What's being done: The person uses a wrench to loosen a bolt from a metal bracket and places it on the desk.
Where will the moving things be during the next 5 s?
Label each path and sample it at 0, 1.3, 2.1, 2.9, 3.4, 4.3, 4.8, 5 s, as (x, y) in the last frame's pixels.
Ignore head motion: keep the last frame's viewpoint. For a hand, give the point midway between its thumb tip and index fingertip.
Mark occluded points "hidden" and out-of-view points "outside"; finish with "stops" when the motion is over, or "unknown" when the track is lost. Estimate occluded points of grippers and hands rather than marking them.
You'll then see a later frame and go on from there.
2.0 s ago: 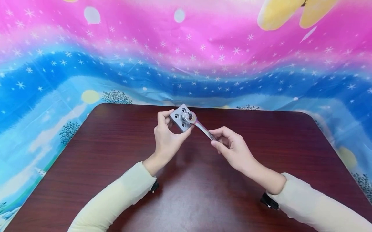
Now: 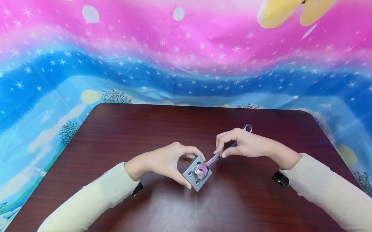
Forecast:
silver combination wrench: (224, 150) (244, 133) (244, 136) stops
square metal bracket with holes: (197, 173) (181, 147) (182, 145) (184, 139) (189, 141) (198, 143) stops
long silver hex bolt: (200, 173) (184, 146) (185, 145) (187, 139) (191, 141) (201, 142) stops
left hand: (200, 175) (185, 149) (186, 147) (188, 140) (193, 141) (202, 144) (209, 145) (207, 143)
right hand: (221, 157) (238, 136) (238, 138) (237, 141) (223, 135) (205, 138) (207, 142) (208, 140)

